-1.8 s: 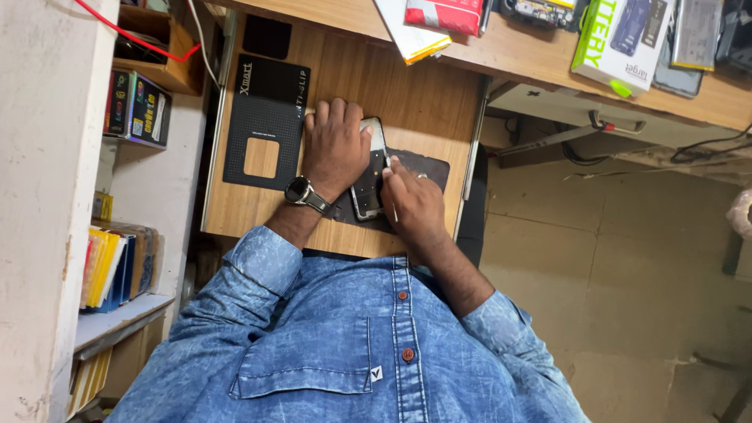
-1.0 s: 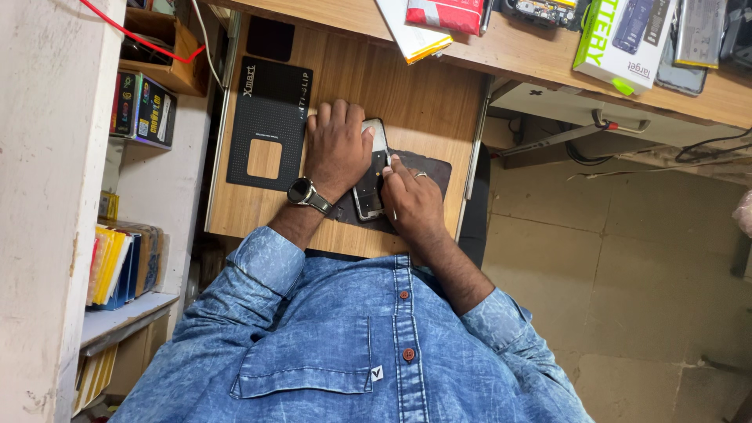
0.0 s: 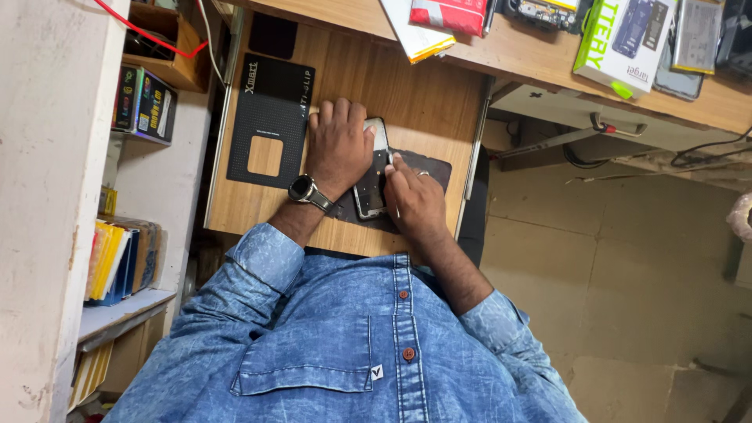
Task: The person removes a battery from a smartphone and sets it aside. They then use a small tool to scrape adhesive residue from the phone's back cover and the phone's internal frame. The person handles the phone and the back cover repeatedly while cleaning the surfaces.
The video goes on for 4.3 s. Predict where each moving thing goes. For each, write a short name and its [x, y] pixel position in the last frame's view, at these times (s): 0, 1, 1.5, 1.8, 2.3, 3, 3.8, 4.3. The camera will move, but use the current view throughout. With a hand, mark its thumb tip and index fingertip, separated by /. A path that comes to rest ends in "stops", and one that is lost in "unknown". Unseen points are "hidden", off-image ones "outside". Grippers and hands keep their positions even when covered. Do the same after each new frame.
thin metal scraper knife: [394, 186] [395, 184] [396, 184] [397, 185] [395, 180] [392, 176] [390, 169] [393, 165]
right hand: [390, 180]/[392, 172] [389, 173]/[395, 174] [388, 174]/[392, 166] [389, 176]/[392, 166] [388, 171]/[391, 164] [388, 169]/[393, 165] [387, 162]/[391, 159] [385, 157]/[390, 155]

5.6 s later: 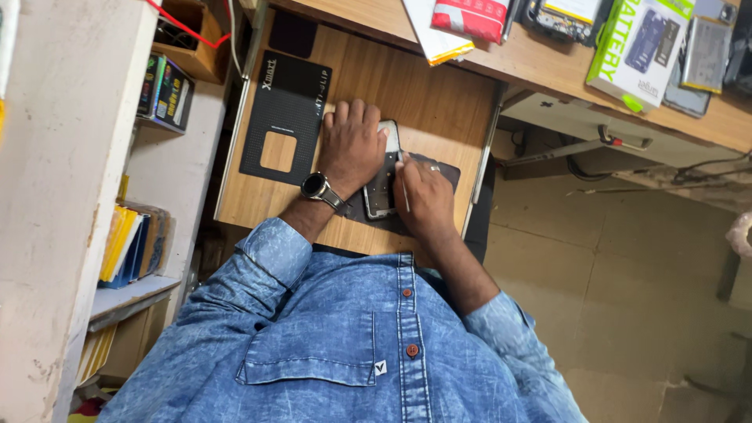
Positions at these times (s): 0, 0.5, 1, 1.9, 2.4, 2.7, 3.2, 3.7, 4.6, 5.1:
opened smartphone frame: [381, 169] [380, 171] [381, 169] [386, 195] stops
thin metal scraper knife: [404, 183] [401, 174] [397, 158] [407, 192] [407, 196] [408, 196] [406, 195] [409, 192] [408, 190] [406, 179]
left hand: [386, 132]/[374, 122] [386, 132]/[373, 121] [387, 132]/[374, 121] [388, 147]/[380, 146] [388, 143]/[382, 144] [388, 142]/[382, 143] [388, 141]/[382, 144] [397, 151]/[390, 138] stops
right hand: [398, 170]/[401, 161] [395, 165]/[399, 153] [394, 156]/[398, 150] [402, 180]/[406, 180] [403, 188]/[406, 185] [403, 187]/[406, 186] [402, 187]/[406, 186] [401, 178]/[405, 177] [400, 175]/[404, 170] [399, 175]/[404, 166]

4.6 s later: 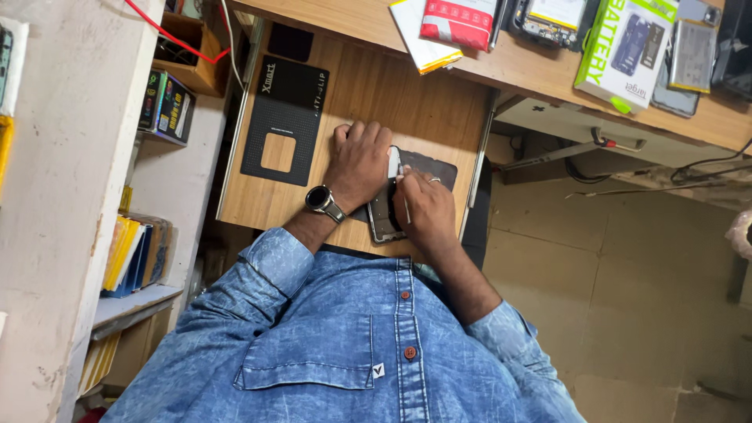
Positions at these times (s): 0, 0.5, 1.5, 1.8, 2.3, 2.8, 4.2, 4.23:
thin metal scraper knife: [405, 194] [403, 183] stops

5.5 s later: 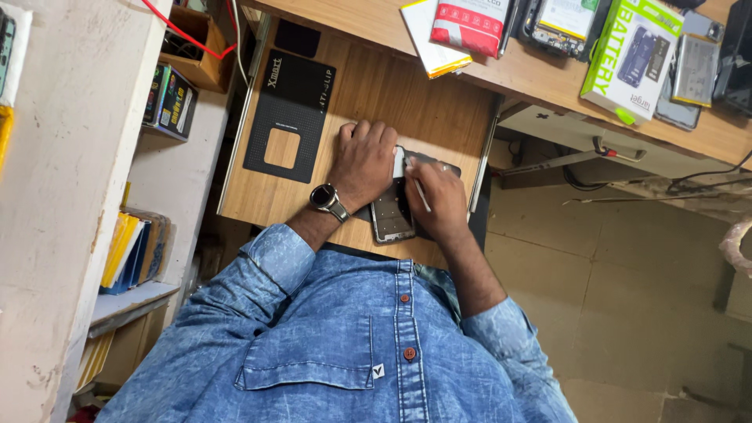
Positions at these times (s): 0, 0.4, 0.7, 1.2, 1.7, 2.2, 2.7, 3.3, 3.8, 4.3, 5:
opened smartphone frame: [389, 194] [388, 194] [388, 194] [388, 194] [388, 194] [386, 193] [386, 193] [386, 193] [388, 192] [392, 180] [387, 177]
thin metal scraper knife: [418, 184] [422, 200] [417, 203] [420, 204] [421, 204] [407, 182] [406, 181] [414, 210] [421, 190] [415, 192] [397, 179]
left hand: [395, 149]/[389, 143] [391, 149]/[387, 145] [390, 150]/[386, 145] [389, 149]/[386, 145] [390, 149]/[386, 145] [393, 149]/[386, 144] [392, 149]/[387, 144] [388, 150]/[386, 144] [391, 146]/[386, 143] [381, 141]/[378, 144] [379, 149]/[378, 153]
right hand: [410, 179]/[412, 171] [413, 203]/[415, 186] [413, 204]/[413, 187] [418, 201]/[416, 186] [416, 202]/[415, 187] [403, 184]/[406, 168] [404, 183]/[405, 168] [409, 215]/[411, 197] [410, 189]/[413, 181] [405, 187]/[408, 181] [389, 183]/[388, 166]

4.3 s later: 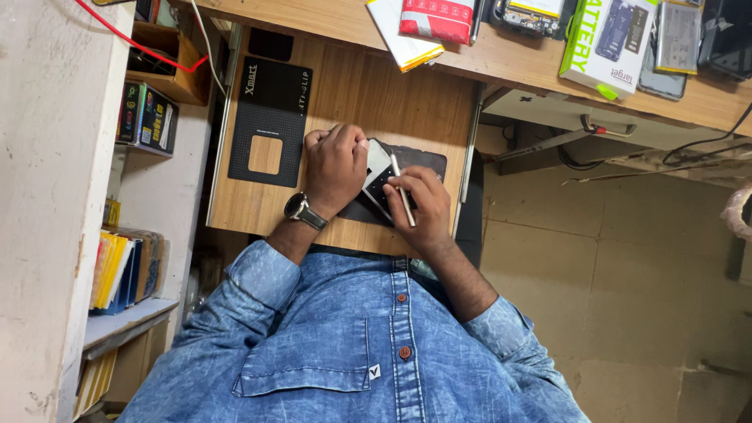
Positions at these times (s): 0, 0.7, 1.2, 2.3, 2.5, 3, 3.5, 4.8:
opened smartphone frame: [378, 180] [374, 177] [374, 178] [379, 178] [380, 181] [391, 191] [393, 191] [358, 179]
thin metal scraper knife: [402, 190] [384, 179] [384, 179] [390, 182] [401, 197] [431, 232] [435, 239] [411, 217]
left hand: [365, 142]/[362, 146] [364, 151]/[364, 154] [364, 151]/[364, 155] [367, 148]/[362, 149] [367, 147]/[362, 150] [366, 149]/[362, 151] [366, 149]/[363, 152] [388, 177]/[377, 136]
right hand: [391, 186]/[394, 180] [376, 184]/[374, 166] [376, 181]/[375, 166] [389, 190]/[385, 173] [398, 202]/[395, 181] [427, 225]/[426, 212] [432, 230]/[435, 222] [401, 204]/[404, 195]

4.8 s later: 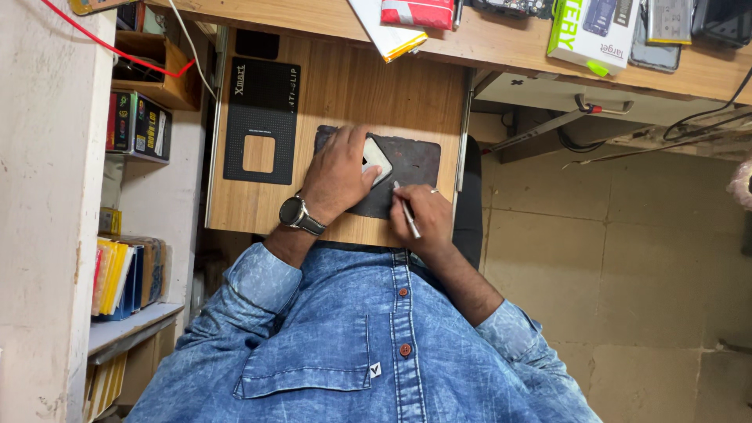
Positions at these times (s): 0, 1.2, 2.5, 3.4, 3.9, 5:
thin metal scraper knife: [405, 210] [397, 201] [408, 195] [411, 198] [410, 195] [405, 206]
left hand: [380, 171]/[367, 131] [383, 169]/[363, 138] [384, 170]/[368, 138] [381, 169]/[364, 140] [382, 170]/[367, 140] [383, 187]/[375, 132]

